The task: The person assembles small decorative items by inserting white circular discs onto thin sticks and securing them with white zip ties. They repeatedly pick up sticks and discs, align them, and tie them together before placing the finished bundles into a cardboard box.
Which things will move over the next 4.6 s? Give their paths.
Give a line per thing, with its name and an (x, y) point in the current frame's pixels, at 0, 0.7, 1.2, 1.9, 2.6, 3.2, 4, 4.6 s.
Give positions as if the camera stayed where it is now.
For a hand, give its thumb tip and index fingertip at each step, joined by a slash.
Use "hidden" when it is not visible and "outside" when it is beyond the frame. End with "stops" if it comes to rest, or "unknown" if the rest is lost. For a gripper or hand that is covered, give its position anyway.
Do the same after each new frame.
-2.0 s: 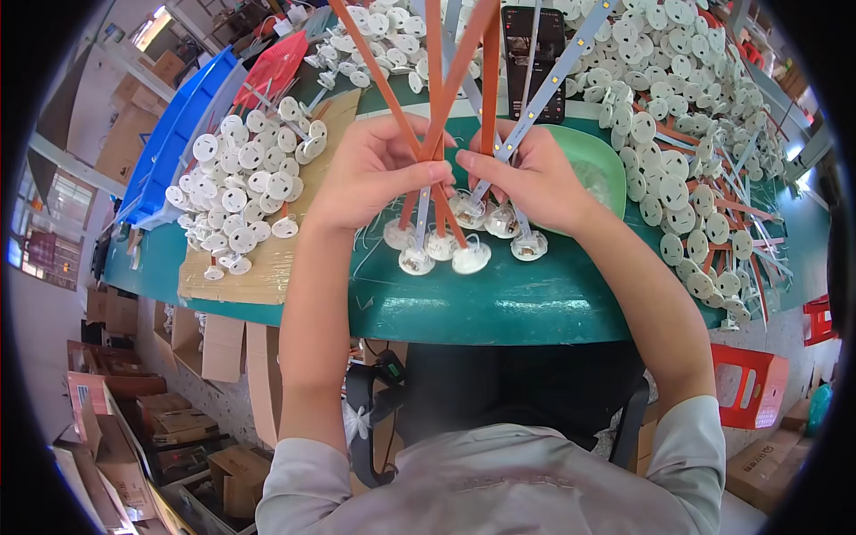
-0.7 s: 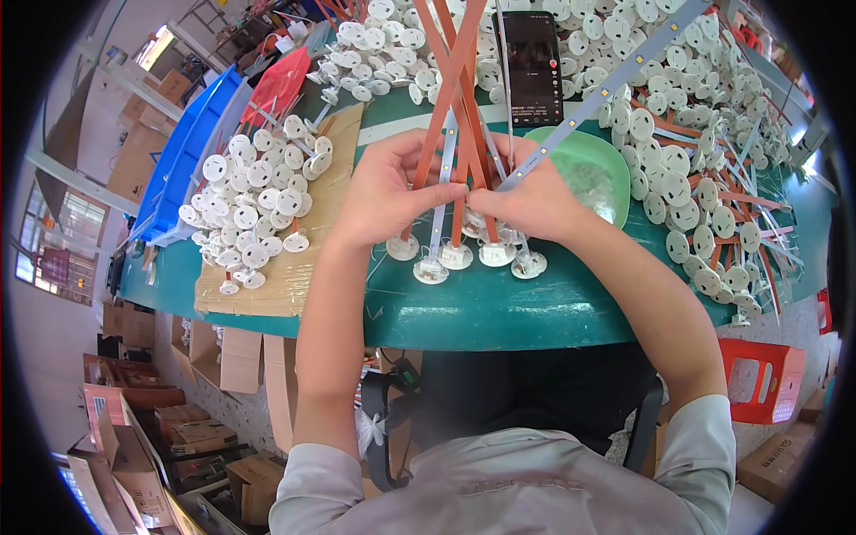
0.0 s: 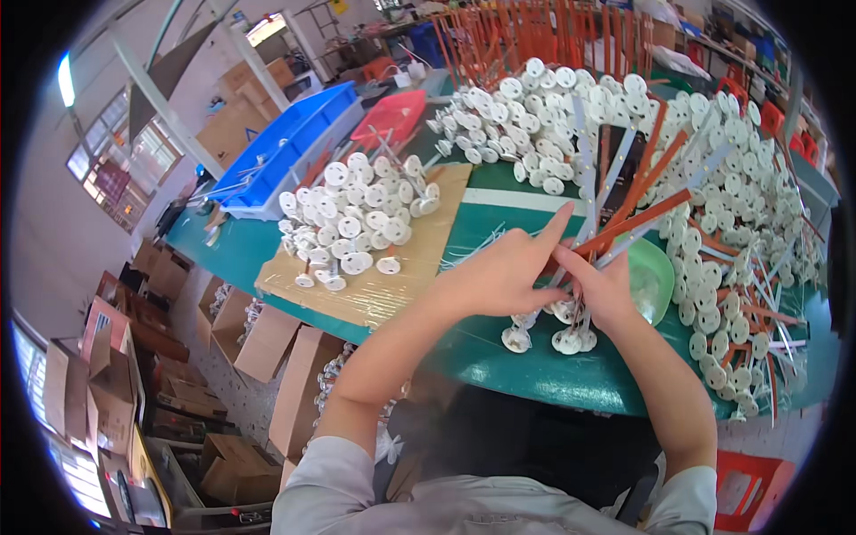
bundle of LED strips with white discs: (584, 261) (590, 250) (588, 245) (587, 245) (579, 257) (569, 251) (529, 415) (559, 454)
pair of LED strips with white discs: hidden hidden (330, 167) (303, 146) (427, 270) (420, 256) (460, 369) hidden
left hand: (555, 299)/(567, 210) (337, 191)/(351, 173) (321, 169)/(325, 155) (290, 135)/(290, 125) (438, 303)/(436, 289) (432, 260)/(414, 264) (499, 439)/(502, 414) (545, 497)/(565, 449)
right hand: (559, 251)/(565, 244) (567, 240)/(567, 244) (565, 229)/(562, 244) (554, 236)/(554, 246) (560, 238)/(552, 246) (552, 233)/(542, 248) (475, 460)/(506, 395) (520, 470)/(551, 446)

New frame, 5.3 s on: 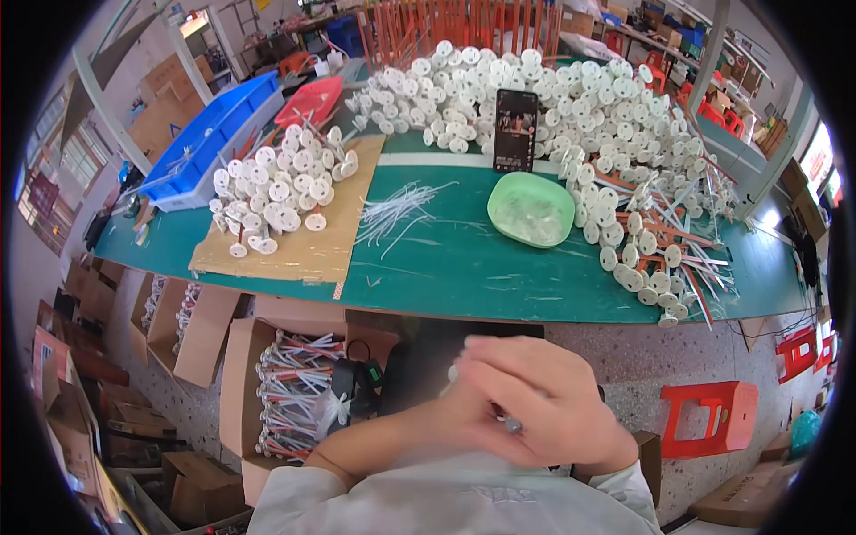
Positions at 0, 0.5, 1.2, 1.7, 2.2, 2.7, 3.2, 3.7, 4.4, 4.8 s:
bundle of LED strips with white discs: (500, 415) hidden hidden (483, 388) (514, 379) (532, 368) (525, 368) (514, 370) (508, 369) (490, 356)
left hand: (514, 420)/(527, 387) (532, 431)/(542, 408) (543, 424)/(540, 416) (520, 402)/(505, 403) (535, 408)/(524, 404) (534, 406)/(524, 399) (523, 401)/(524, 389) (503, 393)/(509, 397) (498, 377)/(507, 397) (484, 362)/(499, 383)
right hand: (469, 427)/(474, 368) (475, 419)/(471, 365) (468, 458)/(440, 401) (509, 399)/(526, 345) (538, 376)/(571, 282) (522, 367)/(531, 335) (509, 352)/(525, 354) (498, 370)/(511, 358) (510, 325)/(522, 347) (488, 293)/(489, 335)

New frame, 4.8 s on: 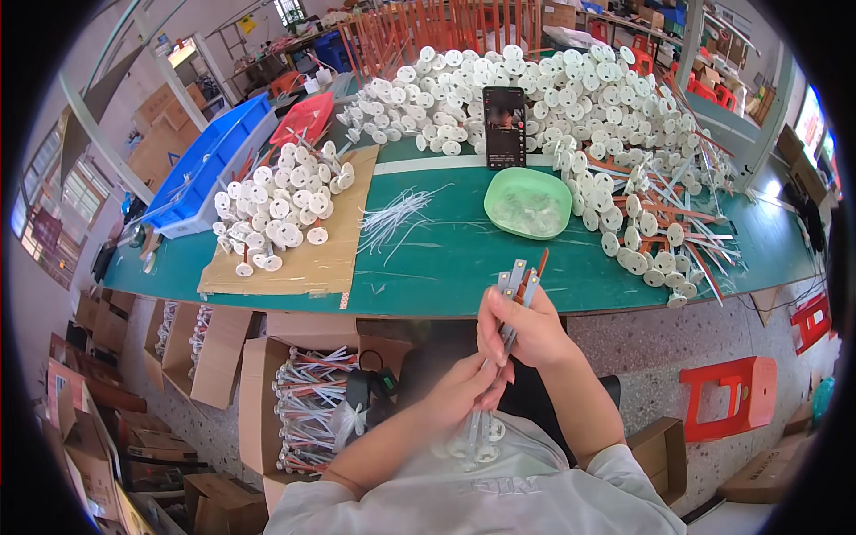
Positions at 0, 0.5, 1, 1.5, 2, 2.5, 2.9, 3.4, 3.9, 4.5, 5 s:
bundle of LED strips with white discs: (498, 350) (414, 349) (385, 348) (416, 345) (487, 352) (498, 357) (482, 351) (483, 334) (482, 336) (476, 353) (474, 348)
white twist tie: hidden hidden (405, 215) (433, 226) (467, 355) (478, 359) (486, 361) (497, 337) (488, 339) (490, 367) (484, 363)
left hand: (493, 357)/(510, 378) (405, 347)/(429, 362) (379, 352)/(402, 363) (410, 348)/(436, 349) (479, 345)/(514, 336) (503, 374)/(512, 346) (480, 362)/(498, 359) (482, 339)/(498, 348) (481, 340)/(497, 352) (482, 360)/(481, 359) (472, 357)/(477, 362)
right hand: (489, 286)/(494, 330) (403, 284)/(412, 286) (425, 228)/(422, 228) (461, 240)/(462, 236) (508, 359)/(514, 350) (501, 387)/(487, 369) (492, 362)/(485, 357) (503, 339)/(507, 334) (508, 359)/(501, 344) (494, 354)/(496, 344) (498, 376)/(501, 364)

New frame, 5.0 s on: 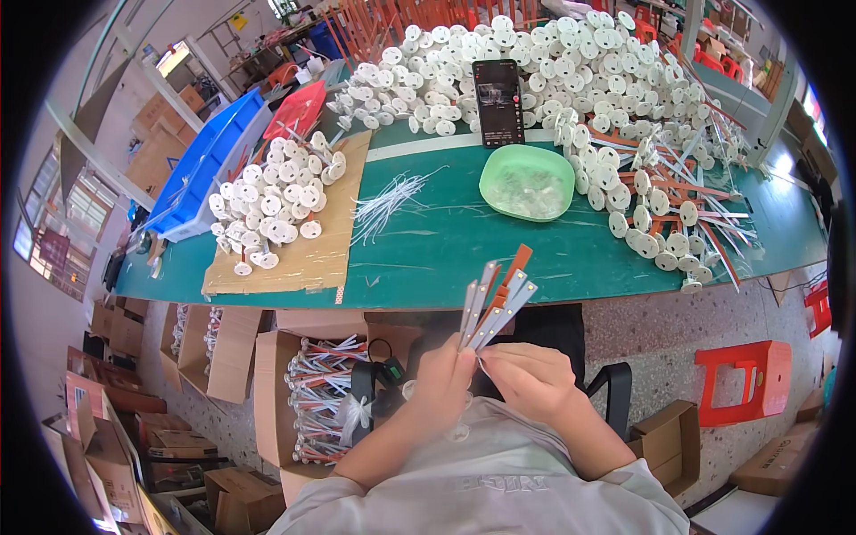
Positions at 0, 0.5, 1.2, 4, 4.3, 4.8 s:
bundle of LED strips with white discs: (472, 341) (485, 355) (484, 358) (226, 412) (210, 468) (291, 387)
left hand: (469, 351)/(476, 355) (482, 364)/(486, 361) (482, 367)/(485, 366) (212, 392)/(214, 391) (190, 440)/(195, 440) (280, 375)/(274, 375)
right hand: (496, 372)/(497, 361) (492, 379)/(487, 365) (493, 376)/(502, 379) (707, 407)/(689, 361) (370, 308)/(366, 291) (361, 315)/(356, 281)

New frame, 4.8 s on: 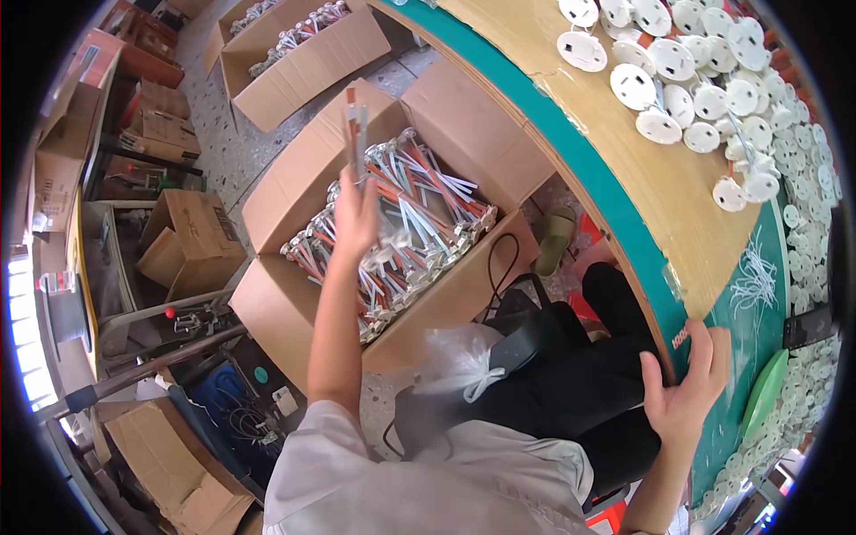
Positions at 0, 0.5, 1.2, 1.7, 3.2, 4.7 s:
bundle of LED strips with white discs: (364, 194) (427, 174) (446, 181) (443, 184) hidden hidden
left hand: (371, 180)/(358, 168) (427, 155)/(429, 165) (488, 213)/(462, 192) (488, 221)/(480, 198) outside unknown
right hand: (648, 352)/(691, 324) (639, 377)/(692, 330) (625, 384)/(694, 332) (623, 379)/(679, 339) (629, 359)/(654, 350) (644, 356)/(663, 345)

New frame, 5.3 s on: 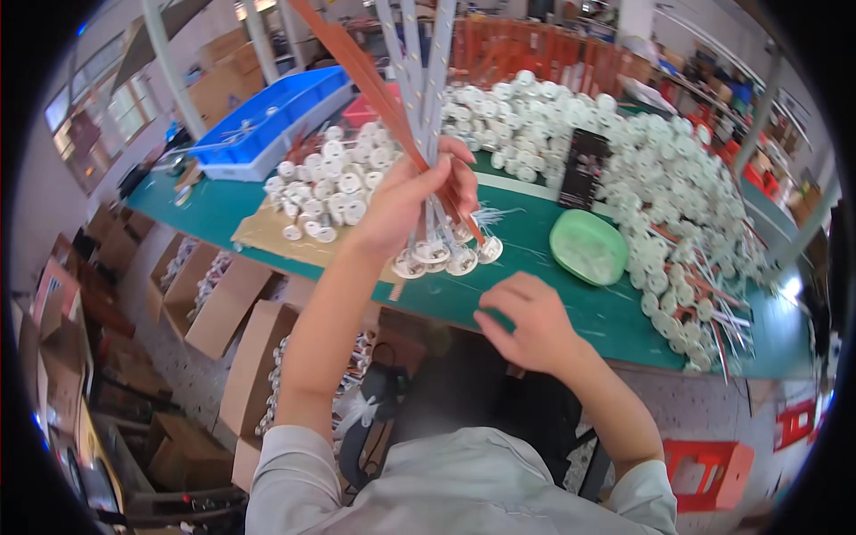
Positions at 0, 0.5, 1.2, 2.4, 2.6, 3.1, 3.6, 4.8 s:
second bundle of LED strips with white discs: (428, 167) (501, 216) (493, 195) (503, 164) (505, 166) (497, 172) (499, 167) (441, 175)
small handful of LED strips with white discs: hidden hidden hidden hidden hidden (358, 123) (351, 131) (374, 135)
left hand: (448, 157)/(472, 157) (521, 219)/(533, 209) (491, 245)/(485, 238) (334, 127)/(322, 136) (345, 144)/(336, 148) (372, 125)/(348, 128) (360, 139)/(352, 136) (397, 188)/(397, 182)
right hand: (489, 316)/(489, 306) (523, 231)/(544, 196) (473, 181)/(456, 192) (477, 165)/(465, 189) (478, 164)/(464, 184) (469, 175)/(454, 194) (467, 171)/(456, 185) (421, 201)/(420, 177)

